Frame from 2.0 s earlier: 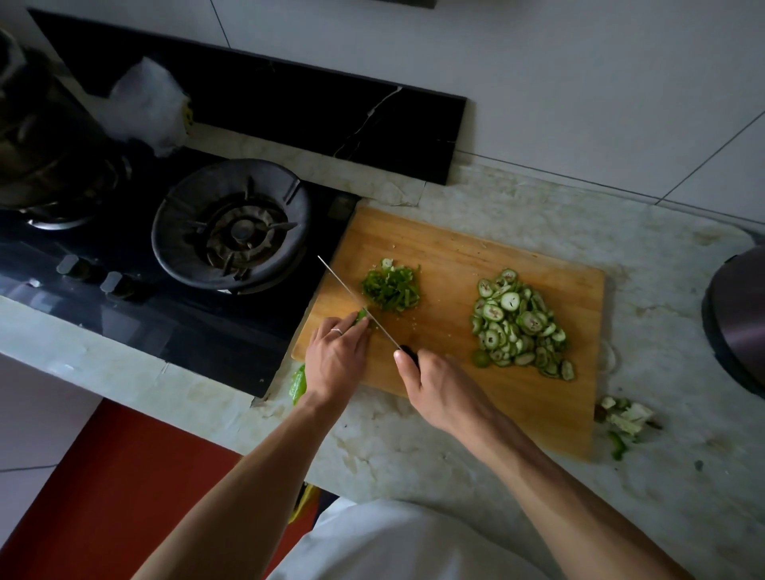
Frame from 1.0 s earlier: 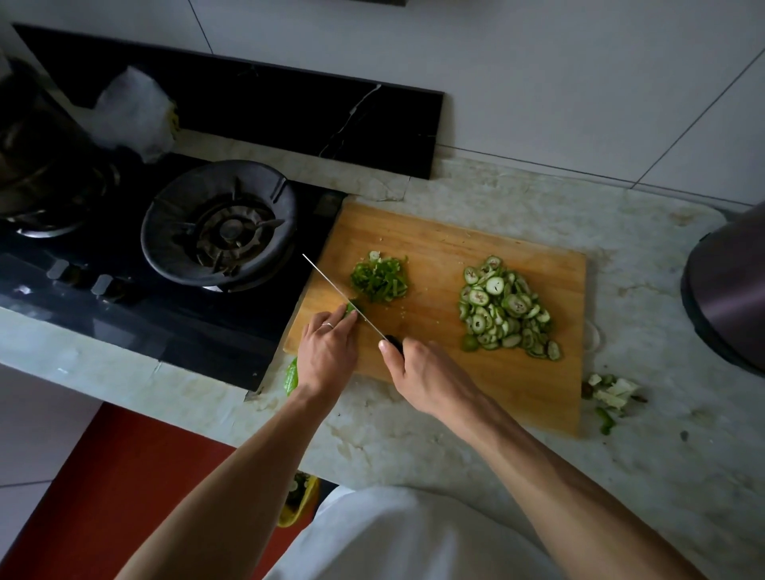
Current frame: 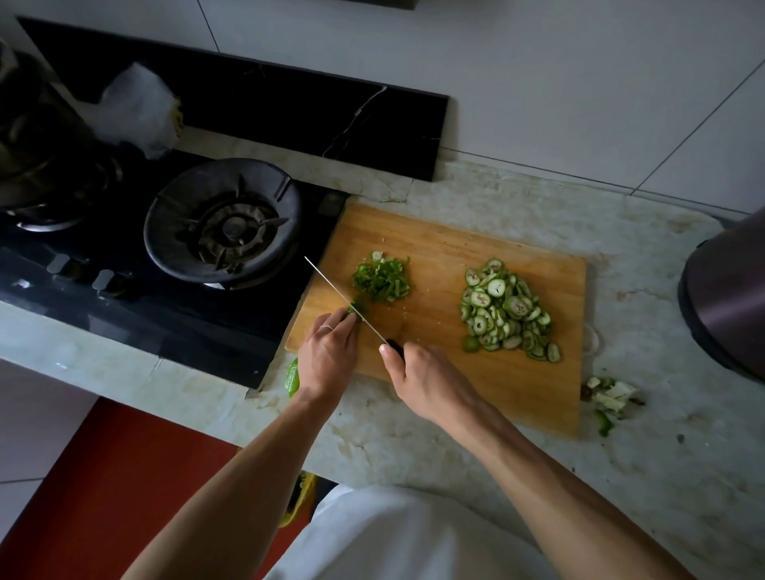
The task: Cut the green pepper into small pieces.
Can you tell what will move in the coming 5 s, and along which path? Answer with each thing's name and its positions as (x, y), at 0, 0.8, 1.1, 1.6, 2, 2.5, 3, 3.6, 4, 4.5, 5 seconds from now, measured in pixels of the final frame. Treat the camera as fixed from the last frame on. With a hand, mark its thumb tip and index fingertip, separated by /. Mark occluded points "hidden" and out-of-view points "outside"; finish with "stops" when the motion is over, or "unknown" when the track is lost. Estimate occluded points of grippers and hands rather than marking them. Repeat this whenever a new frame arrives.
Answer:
cleaver with black handle: (353, 306) (345, 305) (337, 296) (345, 302) (337, 294) (341, 310) (342, 299) (341, 294) (341, 306) (339, 299) (325, 300)
left hand: (355, 326)/(359, 318) (349, 330)/(352, 324) (353, 324)/(357, 325) (344, 338)/(346, 322) (347, 332)/(348, 322) (343, 334)/(349, 331) (337, 341)/(346, 328) (334, 339)/(342, 325) (336, 345)/(342, 329) (337, 344)/(341, 331) (342, 342)/(347, 332)
right hand: (382, 342)/(399, 365) (372, 341)/(389, 361) (363, 330)/(379, 353) (372, 338)/(386, 363) (359, 327)/(374, 355) (367, 347)/(384, 370) (367, 336)/(379, 366) (360, 330)/(372, 361) (366, 343)/(379, 369) (360, 335)/(373, 362) (346, 332)/(363, 353)

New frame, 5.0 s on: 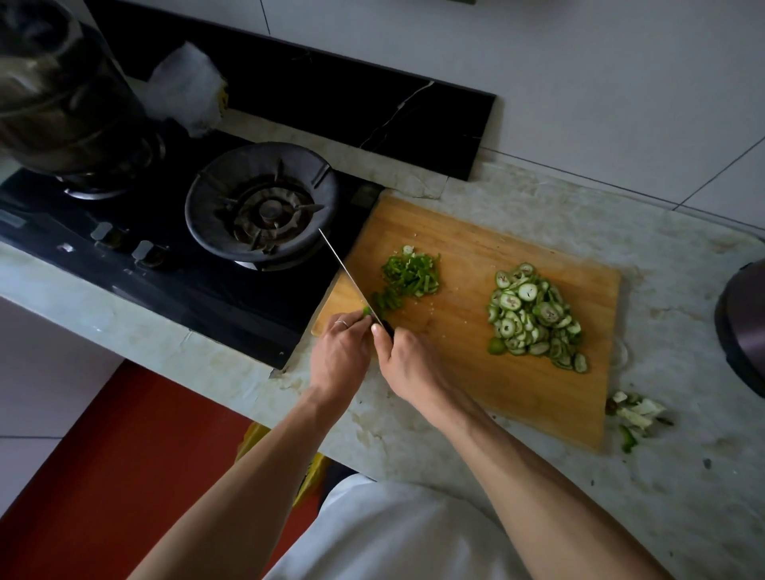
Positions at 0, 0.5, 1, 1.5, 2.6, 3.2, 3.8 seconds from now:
cleaver with black handle: (357, 288) (361, 295) (358, 291) (358, 301) (356, 299) (351, 297) (353, 307)
left hand: (368, 331)/(373, 322) (358, 333)/(369, 323) (353, 339)/(367, 318) (353, 339)/(358, 325) stops
right hand: (376, 321)/(389, 344) (384, 335)/(395, 363) (378, 326)/(390, 355) (382, 341)/(397, 369) (380, 337)/(392, 368) (374, 335)/(388, 364) (378, 344)/(393, 371)

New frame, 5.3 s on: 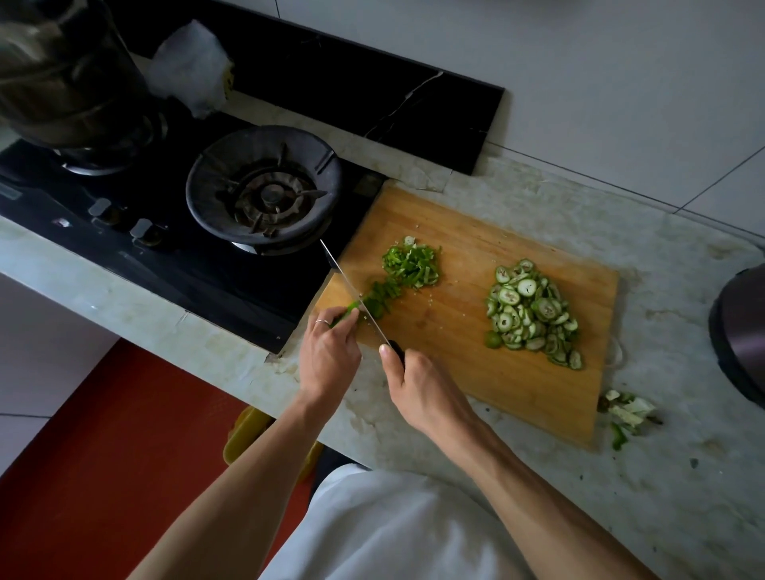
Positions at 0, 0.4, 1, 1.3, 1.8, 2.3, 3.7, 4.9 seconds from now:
cleaver with black handle: (361, 300) (350, 292) (345, 291) (359, 305) (354, 296) (369, 294) (362, 293) (354, 293)
long green pepper: (342, 316) (344, 315) (342, 317) (349, 318) (349, 316) (361, 309) (357, 310) (351, 318)
left hand: (348, 330)/(353, 313) (350, 327)/(353, 316) (351, 324)/(357, 314) (350, 325)/(351, 318) (352, 324)/(356, 319) (365, 317)/(370, 311) (357, 324)/(358, 309) (355, 322)/(352, 313)
right hand: (383, 343)/(397, 375) (371, 328)/(385, 355) (367, 331)/(383, 357) (383, 350)/(399, 379) (375, 338)/(390, 364) (394, 337)/(406, 365) (383, 334)/(395, 360) (376, 333)/(387, 358)

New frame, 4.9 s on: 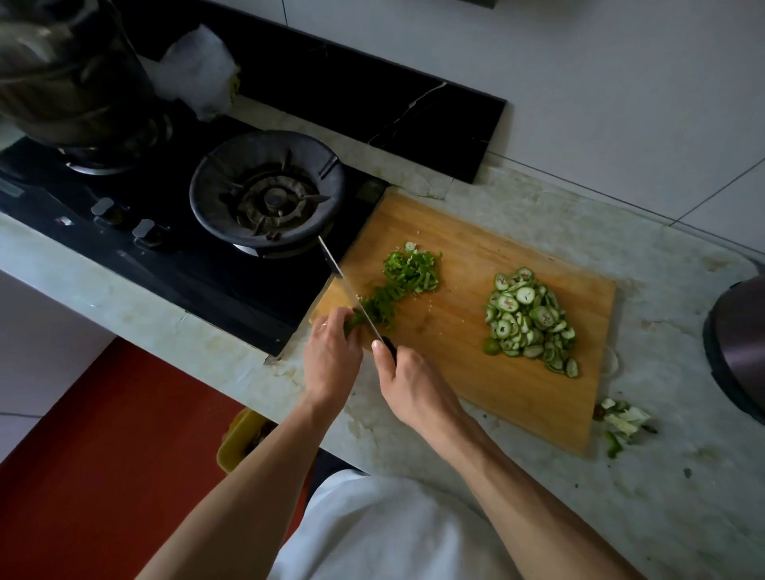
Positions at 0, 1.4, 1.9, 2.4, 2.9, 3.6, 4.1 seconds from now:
cleaver with black handle: (355, 298) (378, 268) (368, 290) (363, 279) (363, 286) stops
long green pepper: (351, 322) (364, 305) stops
left hand: (355, 326)/(352, 317) (368, 319)/(365, 311) (366, 320)/(367, 310) (367, 321)/(369, 312) (366, 324)/(367, 313) stops
right hand: (377, 338)/(387, 362) (403, 295)/(414, 326) (393, 326)/(405, 351) (384, 313)/(396, 338) (386, 320)/(399, 345) (387, 328)/(399, 351) (388, 326)/(399, 352)

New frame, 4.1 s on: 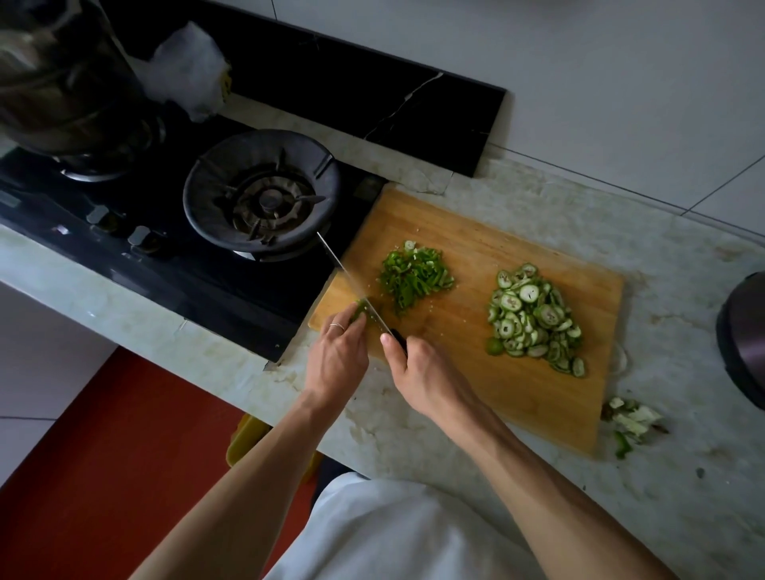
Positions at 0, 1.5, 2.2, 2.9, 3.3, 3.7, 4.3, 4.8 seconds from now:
cleaver with black handle: (360, 292) (355, 303) (353, 300) (357, 299) (351, 303) (351, 300) (352, 301) (346, 305)
right hand: (386, 331)/(399, 357) (379, 344)/(395, 370) (378, 342)/(393, 371) (381, 343)/(394, 371) (374, 344)/(391, 368) (378, 344)/(392, 370) (376, 336)/(386, 363) (369, 343)/(388, 368)

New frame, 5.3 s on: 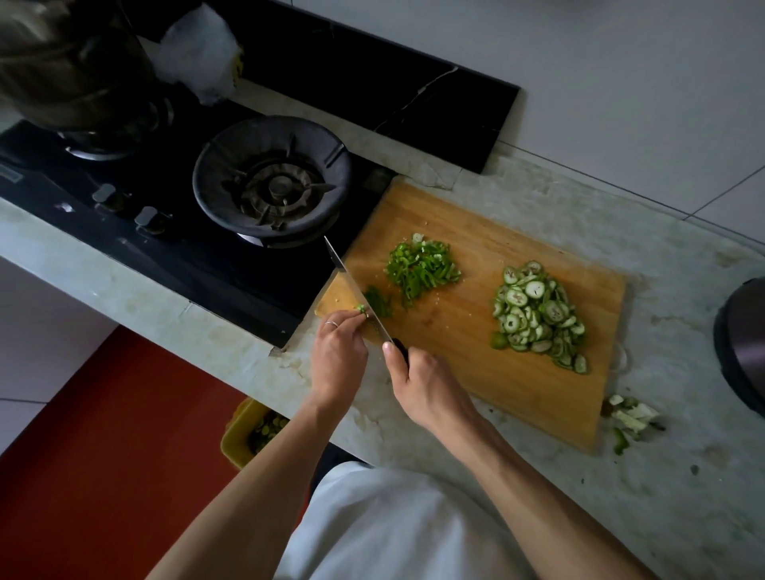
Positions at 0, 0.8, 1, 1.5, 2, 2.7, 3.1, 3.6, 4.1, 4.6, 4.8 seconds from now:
cleaver with black handle: (362, 299) (362, 301) (359, 298) (361, 298) (357, 300) (398, 283) (400, 301) (419, 305) (396, 307) (483, 261) (481, 257)
left hand: (352, 329)/(363, 316) (351, 329)/(362, 315) (351, 326)/(360, 322) (353, 322)/(358, 321) (351, 322)/(358, 325) (368, 301)/(374, 291) (398, 315)/(420, 308) (403, 274)/(424, 266) (335, 315)/(341, 300) (381, 278)/(372, 263) (407, 258)/(392, 238)
right hand: (386, 341)/(399, 373) (386, 345)/(399, 376) (383, 343)/(398, 374) (386, 345)/(397, 376) (377, 346)/(393, 374) (427, 323)/(447, 348) (434, 340)/(458, 329) (438, 337)/(462, 332) (433, 324)/(437, 362) (488, 298)/(488, 330) (483, 296)/(493, 322)

